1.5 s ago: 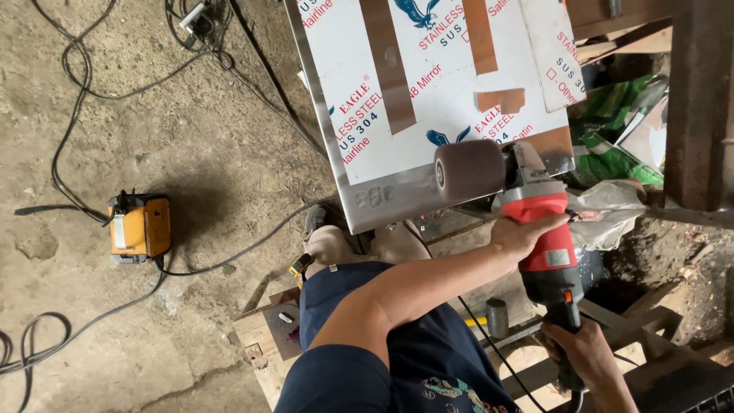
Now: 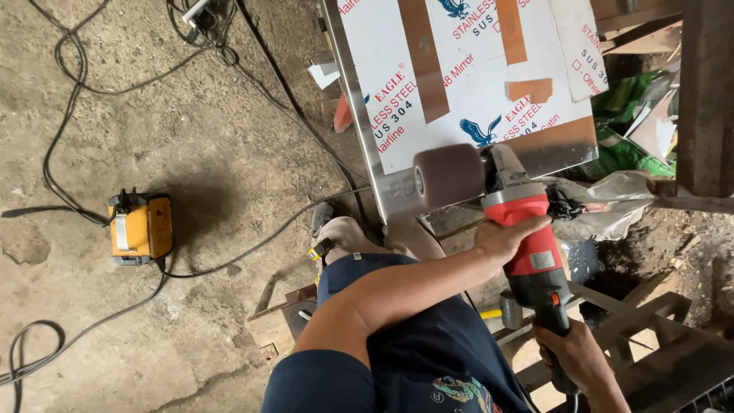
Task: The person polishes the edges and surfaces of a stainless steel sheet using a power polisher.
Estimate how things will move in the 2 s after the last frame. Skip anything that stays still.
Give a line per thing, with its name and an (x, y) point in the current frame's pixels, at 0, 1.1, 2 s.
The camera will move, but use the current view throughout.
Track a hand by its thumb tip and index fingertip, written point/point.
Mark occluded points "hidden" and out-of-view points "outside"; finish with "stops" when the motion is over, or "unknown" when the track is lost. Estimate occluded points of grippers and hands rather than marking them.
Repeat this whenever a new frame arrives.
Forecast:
red and black power polisher: (520, 223) (494, 227) (502, 237)
left hand: (545, 220)/(531, 218) (521, 226)/(506, 224) (526, 233)/(513, 231)
right hand: (537, 329)/(542, 338) (521, 337)/(532, 342) (522, 344)/(535, 344)

